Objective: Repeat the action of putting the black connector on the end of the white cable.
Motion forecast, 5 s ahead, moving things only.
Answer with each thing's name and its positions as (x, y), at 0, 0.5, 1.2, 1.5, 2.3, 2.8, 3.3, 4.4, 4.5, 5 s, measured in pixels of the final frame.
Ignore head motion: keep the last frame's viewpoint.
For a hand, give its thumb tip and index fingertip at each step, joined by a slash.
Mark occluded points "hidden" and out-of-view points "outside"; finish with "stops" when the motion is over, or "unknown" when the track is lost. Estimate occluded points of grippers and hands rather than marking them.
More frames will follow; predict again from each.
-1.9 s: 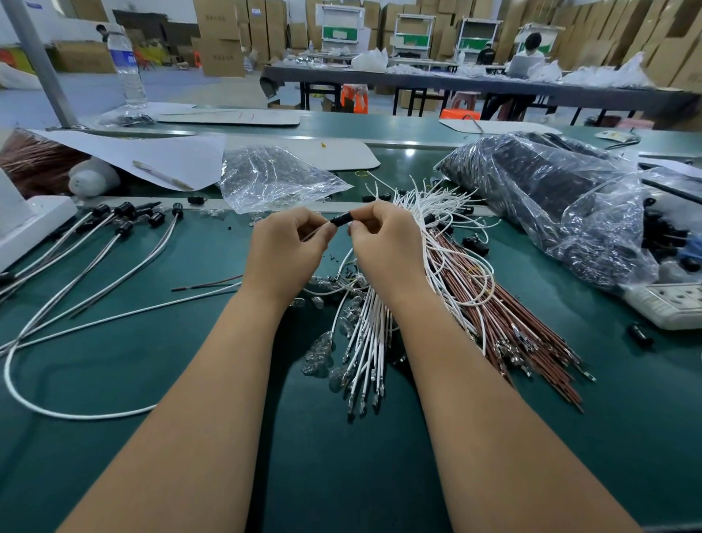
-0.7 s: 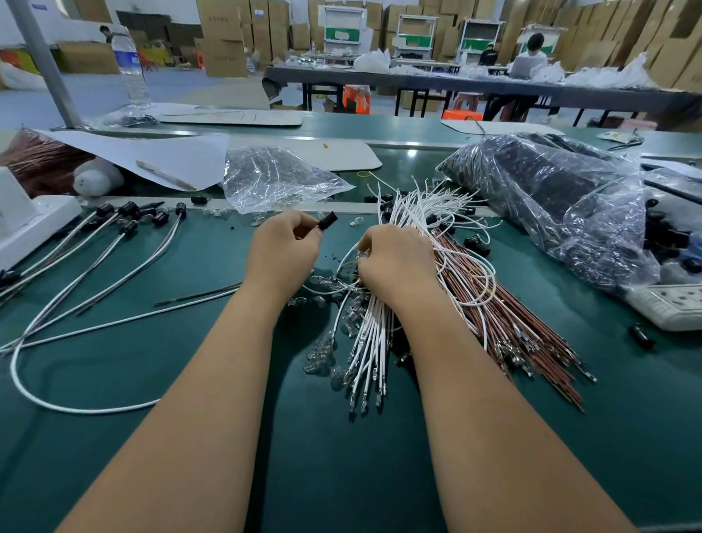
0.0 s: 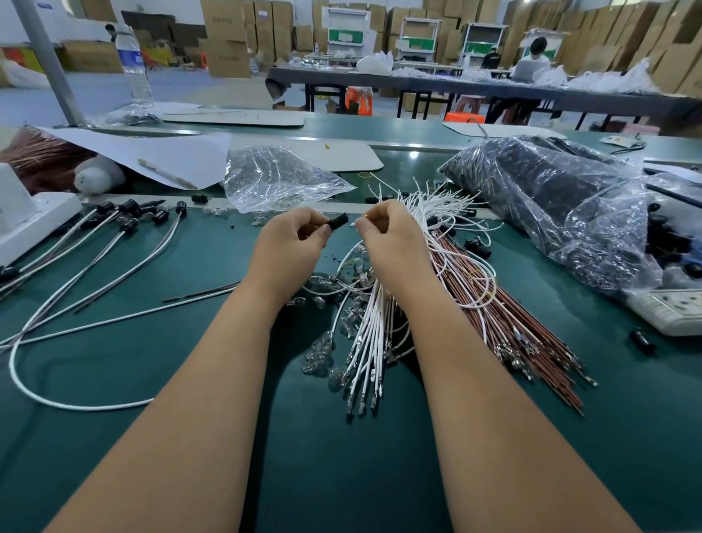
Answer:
white and brown cable pair with black connector: (338, 222) (346, 224) (345, 230) (340, 231) (341, 238) (339, 229) (269, 218) (183, 223) stops
left hand: (327, 227)/(332, 233) (333, 230)/(342, 231) (334, 235)/(339, 238) (330, 236)/(334, 236) (333, 242)/(336, 243) (329, 232)/(334, 237) (270, 216)/(278, 216) (317, 245)/(331, 246) (284, 243)/(299, 229) (315, 209)/(320, 214)
right hand: (359, 217)/(360, 218) (366, 211)/(370, 212) (361, 221)/(362, 228) (357, 227)/(356, 230) (354, 231)/(354, 237) (355, 221)/(349, 228) (340, 222)/(339, 217) (398, 257)/(396, 256) (399, 255)/(396, 254) (391, 194)/(383, 194)

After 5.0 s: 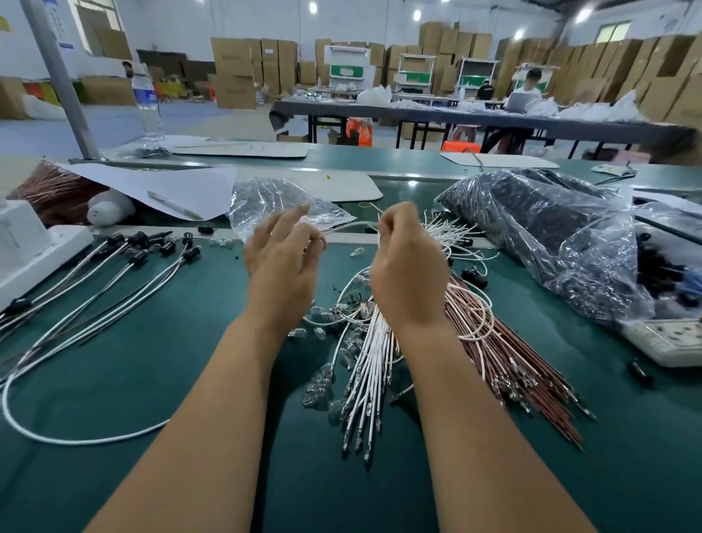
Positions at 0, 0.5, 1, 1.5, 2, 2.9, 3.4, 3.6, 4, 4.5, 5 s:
small black connector: (302, 259) (302, 259) (302, 259) (300, 276) (313, 264) (318, 252) (330, 251) (333, 255) (335, 261) (335, 259) (341, 263)
white cable with metal terminal: (362, 223) (435, 269) (495, 240) (486, 251) (491, 300) (487, 301) (488, 295) stops
left hand: (317, 242)/(322, 247) (339, 254)/(345, 251) (279, 232)/(283, 229) (277, 261)/(306, 234) (310, 249)/(313, 235) (314, 249)/(314, 235) (323, 254)/(325, 239) (327, 256)/(328, 238) (331, 259)/(332, 245) (331, 263)/(330, 248) (331, 257)/(337, 246)
right hand: (390, 228)/(382, 229) (349, 248)/(343, 239) (402, 255)/(387, 247) (380, 262)/(366, 271) (356, 255)/(352, 267) (361, 247)/(351, 249) (357, 249)/(349, 251) (361, 247)/(352, 251) (360, 254)/(353, 258) (351, 255)/(344, 260) (348, 262)/(338, 247)

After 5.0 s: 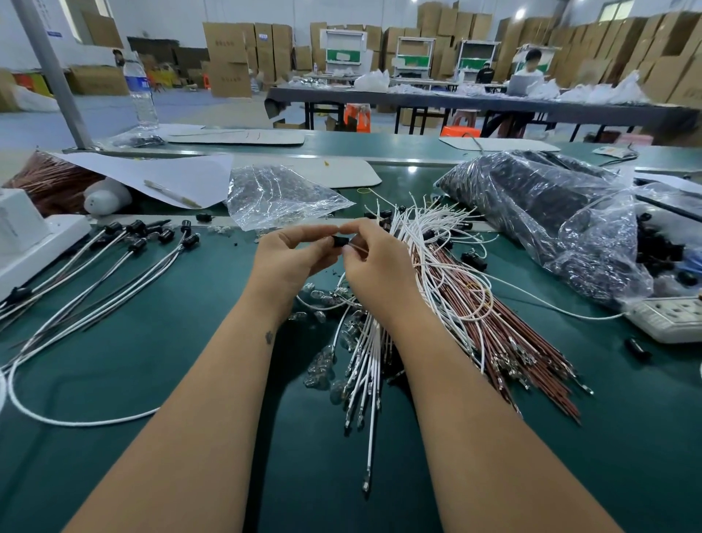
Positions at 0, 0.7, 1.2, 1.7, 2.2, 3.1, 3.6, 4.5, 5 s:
small black connector: (340, 241) (351, 233) (360, 235) (350, 243) (344, 248) (332, 242) (345, 237) (339, 241) (358, 234)
white cable with metal terminal: (483, 275) (320, 230) (286, 231) (215, 286) (210, 313) (203, 317) (207, 320) (202, 324) (211, 323)
left hand: (331, 240)/(336, 229) (265, 222)/(276, 204) (259, 251)/(270, 225) (286, 244)/(306, 229) (329, 243)/(337, 241) (319, 238)/(324, 242) (331, 241)/(337, 240) (340, 240)/(343, 240) (350, 233)/(351, 236)
right hand: (348, 245)/(337, 230) (355, 232)/(357, 224) (361, 236)/(363, 233) (350, 241)/(351, 243) (342, 246)/(341, 245) (359, 234)/(354, 231) (363, 227)/(359, 227) (345, 234)/(342, 234) (379, 213)/(373, 214)

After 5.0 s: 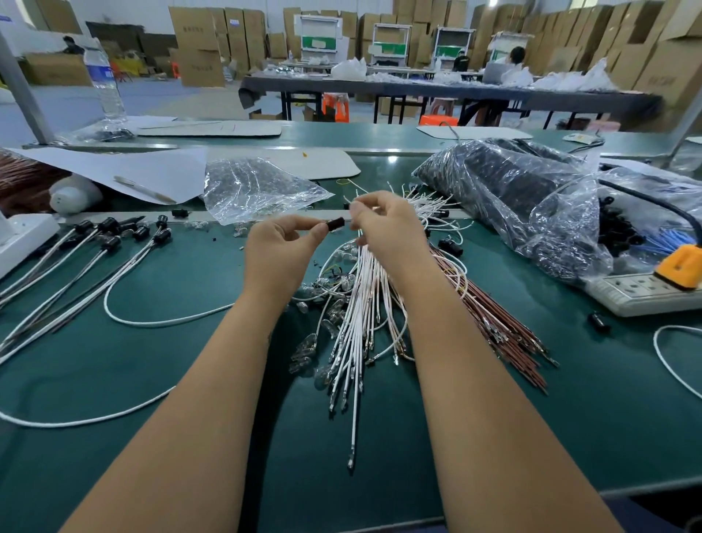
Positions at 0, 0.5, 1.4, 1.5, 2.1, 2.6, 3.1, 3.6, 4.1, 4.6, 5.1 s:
small black connector: (336, 224) (345, 250) (332, 229) (325, 225) (322, 235) (330, 238) (331, 237) (345, 229) (326, 235) stops
white cable with metal terminal: (192, 318) (198, 315) (198, 315) (194, 316) (183, 321) (184, 319) (188, 319) (160, 288) (181, 316) stops
brown wire with metal terminal: hidden hidden (413, 193) (370, 193) (358, 231) (352, 236) (305, 239) (292, 223) (232, 277) (225, 285) (225, 284)
left hand: (328, 223)/(329, 226) (336, 242)/(337, 250) (321, 225)/(324, 229) (316, 220)/(319, 222) (312, 233)/(315, 236) (318, 233)/(321, 239) (319, 237)/(319, 239) (248, 227)/(249, 214) (312, 242)/(317, 195) (315, 237)/(316, 230) (314, 234)/(315, 228)
right hand: (355, 202)/(350, 204) (467, 262)/(471, 259) (441, 185)/(423, 170) (396, 187)/(381, 178) (394, 233)/(372, 224) (388, 235)/(366, 224) (347, 242)/(333, 224) (352, 231)/(346, 227) (332, 238)/(328, 233) (348, 237)/(341, 211) (351, 220)/(345, 234)

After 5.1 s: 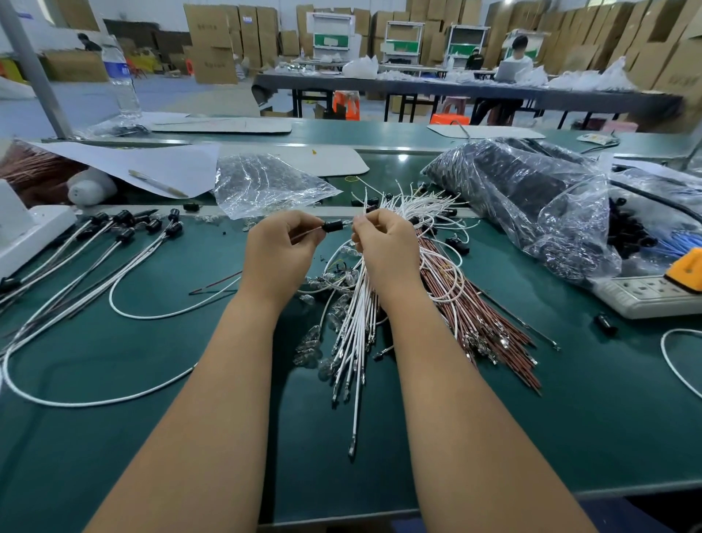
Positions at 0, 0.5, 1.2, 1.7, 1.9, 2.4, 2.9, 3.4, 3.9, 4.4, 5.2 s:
small black connector: (332, 226) (339, 228) (342, 221) (339, 217) (343, 218) (340, 225) (272, 201) (333, 221) (327, 217) (334, 226) (345, 232)
white cable with metal terminal: (193, 308) (195, 311) (199, 311) (197, 311) (197, 312) (199, 312) (180, 320) (200, 313) stops
brown wire with metal terminal: (234, 276) (238, 280) (239, 287) (236, 288) (236, 289) (238, 290) (206, 303) (236, 298) stops
small clear plastic insert: hidden hidden hidden hidden hidden hidden hidden hidden hidden (334, 280) (359, 223)
left hand: (321, 230)/(322, 224) (331, 236)/(328, 240) (331, 230)/(336, 235) (334, 221)/(327, 231) (337, 227)/(334, 234) (336, 231)/(342, 228) (268, 212)/(274, 213) (327, 229)/(330, 233) (323, 225)/(326, 226) (326, 233)/(332, 234) (338, 236)/(341, 243)
right hand: (357, 216)/(351, 230) (360, 220)/(357, 223) (357, 216)/(355, 214) (333, 219)/(339, 229) (333, 222)/(344, 224) (344, 213)/(342, 216) (353, 240)/(346, 242) (355, 264)/(344, 265) (355, 268)/(347, 267) (339, 279)/(329, 275) (359, 216)/(362, 213)

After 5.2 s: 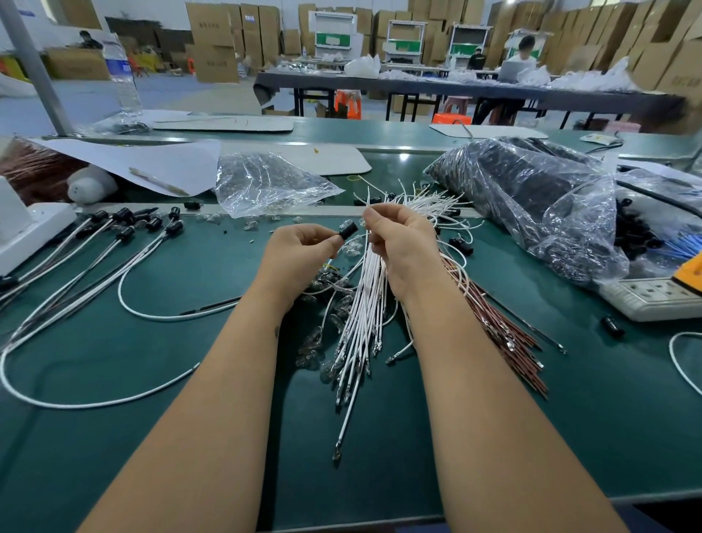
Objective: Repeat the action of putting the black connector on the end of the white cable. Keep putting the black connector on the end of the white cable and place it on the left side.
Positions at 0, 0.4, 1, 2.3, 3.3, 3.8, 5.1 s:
small black connector: (348, 231) (348, 229) (340, 234) (349, 213) (236, 232) (279, 174) hidden
white cable with metal terminal: (197, 315) (198, 315) (194, 315) (180, 303) (160, 328) (62, 303) (45, 284)
brown wire with metal terminal: (234, 300) (233, 299) (231, 298) (201, 279) (125, 287) (79, 292) (61, 284)
left hand: (341, 235)/(344, 242) (341, 234)/(345, 240) (331, 238)/(335, 237) (297, 222)/(300, 219) (231, 265)/(220, 248) (210, 199)/(217, 205) (171, 208)/(191, 199)
right hand: (362, 215)/(365, 212) (358, 220)/(361, 215) (355, 223)/(356, 229) (363, 211)/(363, 205) (372, 250)/(381, 248) (299, 214)/(311, 248) (291, 200)/(284, 209)

